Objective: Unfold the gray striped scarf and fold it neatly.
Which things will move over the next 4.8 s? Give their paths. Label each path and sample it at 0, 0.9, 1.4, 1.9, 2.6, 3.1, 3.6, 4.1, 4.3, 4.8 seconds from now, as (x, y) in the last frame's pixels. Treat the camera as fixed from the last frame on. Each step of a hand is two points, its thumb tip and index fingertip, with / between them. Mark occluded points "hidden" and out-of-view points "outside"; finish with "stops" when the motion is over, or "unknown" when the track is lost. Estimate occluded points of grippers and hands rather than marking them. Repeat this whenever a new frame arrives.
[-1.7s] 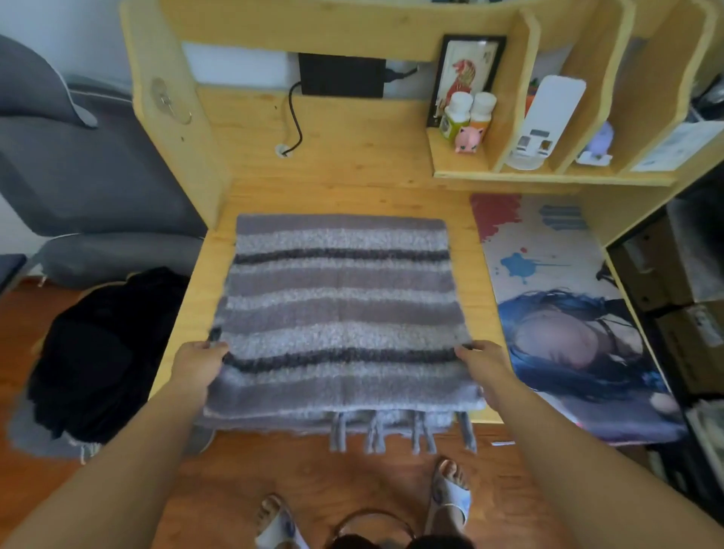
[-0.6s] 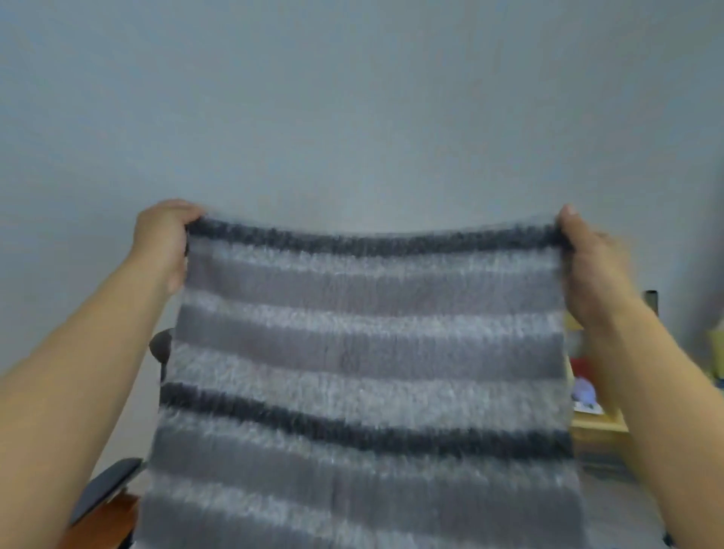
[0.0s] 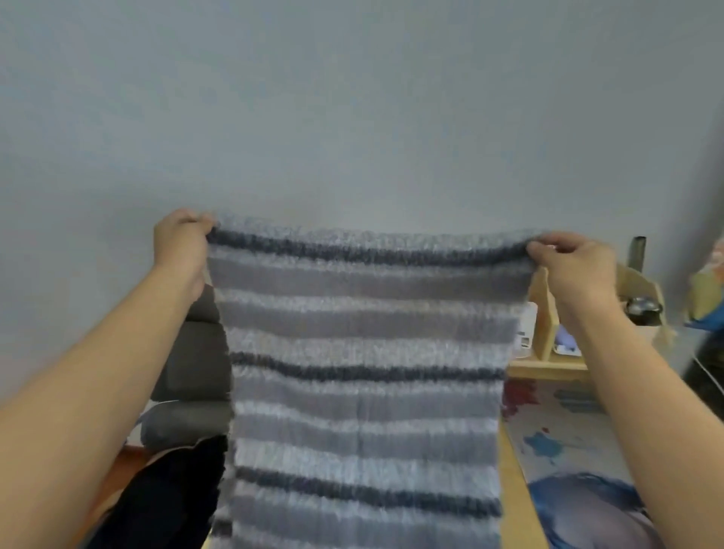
gray striped scarf: (362, 396) (341, 448) (361, 419) (372, 425) (381, 373) (379, 394) (382, 328) (366, 458) (372, 481) (392, 480)
left hand: (210, 219)/(207, 223) (257, 257)/(258, 257) (241, 249)/(240, 247) (267, 284)/(278, 268) (287, 223)/(274, 219) (294, 251)/(298, 248) (296, 199)/(299, 182) (268, 404)/(274, 413) (293, 520)/(279, 498) outside/(287, 510)
right hand: (529, 240)/(531, 234) (503, 360)/(487, 353) (531, 267)/(524, 258) (501, 287)/(500, 271) (476, 242)/(482, 240) (460, 248)/(459, 247) (474, 202)/(474, 178) (488, 411)/(478, 420) (476, 544)/(480, 525) outside/(470, 522)

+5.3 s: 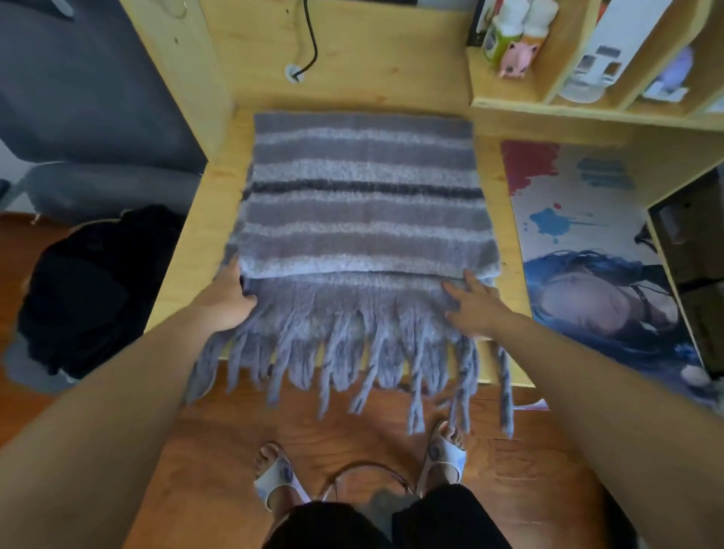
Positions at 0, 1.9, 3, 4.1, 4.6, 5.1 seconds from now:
gray striped scarf: (362, 243) (338, 240) (336, 253) (360, 235) (353, 269) (352, 267)
left hand: (252, 295)/(238, 247) (175, 259)/(175, 264) (215, 328)/(193, 347) (219, 237)/(231, 250) (221, 371)/(228, 382) (223, 303)/(209, 309)
right hand: (443, 309)/(445, 278) (447, 318)/(455, 316) (454, 330)/(461, 327) (482, 255)/(476, 258) (477, 342)/(470, 359) (474, 298)/(485, 298)

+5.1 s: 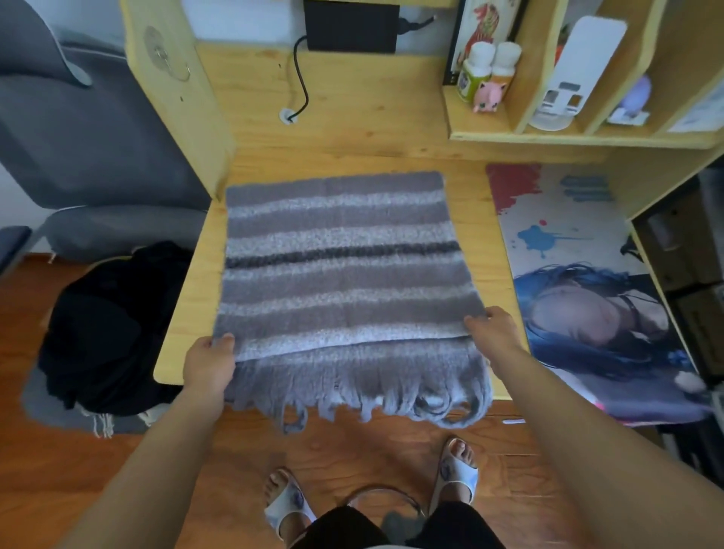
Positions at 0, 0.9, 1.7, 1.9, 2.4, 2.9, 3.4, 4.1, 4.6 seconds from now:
gray striped scarf: (348, 292) (339, 167) (358, 136) (356, 102) (354, 78) (358, 48) (325, 124) (326, 133) (315, 285)
left hand: (229, 333)/(216, 339) outside outside unknown
right hand: (466, 316)/(477, 315) outside outside outside outside outside outside outside (462, 306)/(455, 313)

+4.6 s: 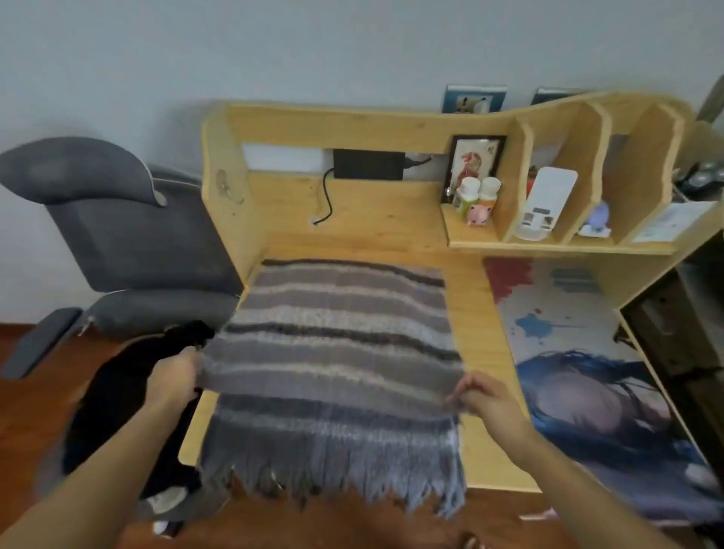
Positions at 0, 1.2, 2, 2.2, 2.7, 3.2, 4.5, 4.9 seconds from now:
gray striped scarf: (336, 374) (362, 365) (365, 367) (364, 367) (362, 370) (362, 369) (378, 381) (372, 389)
left hand: (194, 355)/(203, 368) (260, 452)/(262, 456) (280, 427)/(289, 435) (263, 435)/(268, 441) (254, 447)/(250, 448) (269, 472)/(260, 468) (253, 438)/(252, 450) (237, 461)/(237, 454)
right hand: (467, 395)/(461, 403) (468, 431)/(478, 427) (479, 424)/(480, 426) (490, 431)/(490, 430) (503, 436)/(498, 429) (489, 407)/(504, 408) (491, 468)/(491, 475) (492, 487)/(492, 485)

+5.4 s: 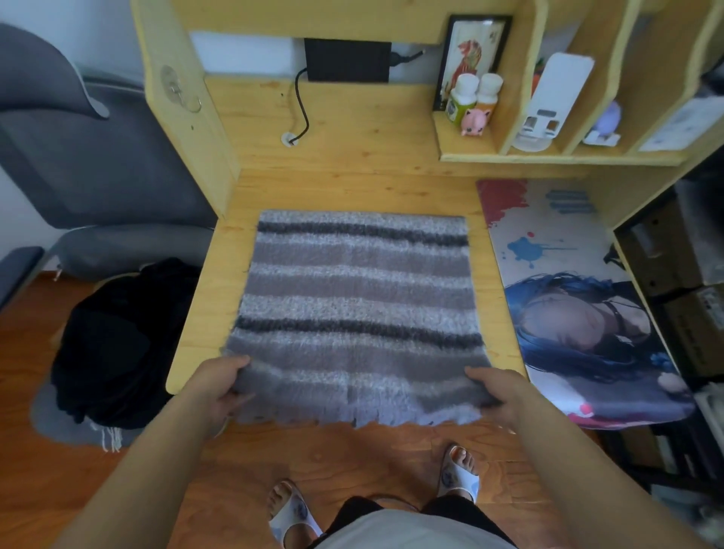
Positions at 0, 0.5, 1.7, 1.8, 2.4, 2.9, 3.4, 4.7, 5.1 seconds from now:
gray striped scarf: (359, 317) (363, 300) (369, 326) (371, 321) (367, 303) (365, 309) (398, 304) (415, 278) (407, 287)
left hand: (250, 353)/(252, 359) (188, 278)/(200, 258) (368, 257)/(356, 239) (363, 240)/(350, 221) (378, 209)/(367, 190) (343, 295)/(323, 276) (360, 298)/(345, 276) (314, 404)/(298, 361) (221, 343)/(224, 327)
right hand: (460, 371)/(462, 375) (541, 287)/(530, 274) (400, 246)/(410, 225) (401, 245)/(411, 223) (425, 284)/(451, 266) (398, 263)/(405, 242) (441, 282)/(454, 263) (399, 286)/(411, 263) (394, 296)/(408, 274)

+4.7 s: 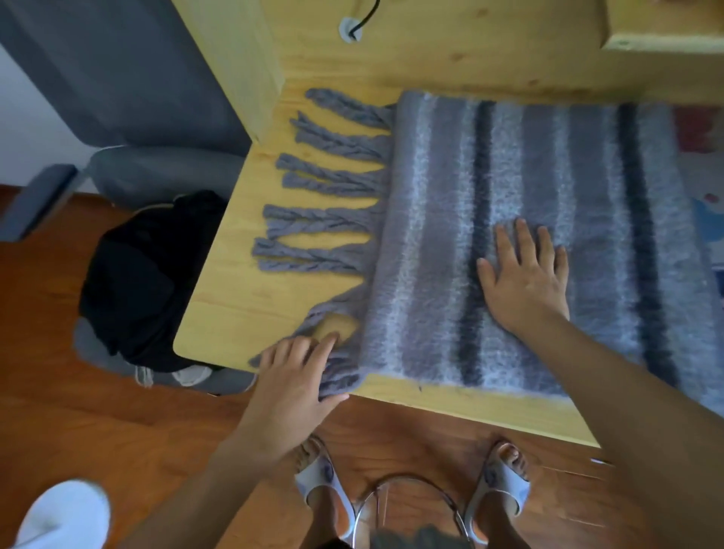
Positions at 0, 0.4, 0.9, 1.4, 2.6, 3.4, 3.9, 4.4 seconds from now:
gray striped scarf: (515, 249) (499, 261) (499, 259) (454, 282) (454, 282) (461, 289) (383, 278) (361, 271)
left hand: (346, 399)/(331, 342) (237, 304)/(243, 284) (290, 315)/(298, 285) (407, 296)/(394, 263) (457, 307)/(454, 269) (466, 296)/(467, 250) (326, 241)/(347, 272) (337, 299)/(338, 309)
right hand: (485, 257)/(506, 224) (476, 271)/(499, 241) (477, 271)/(499, 243) (448, 273)/(458, 246) (569, 259)/(598, 231) (583, 238)/(571, 212) (359, 207)/(394, 167) (435, 217)/(451, 186)

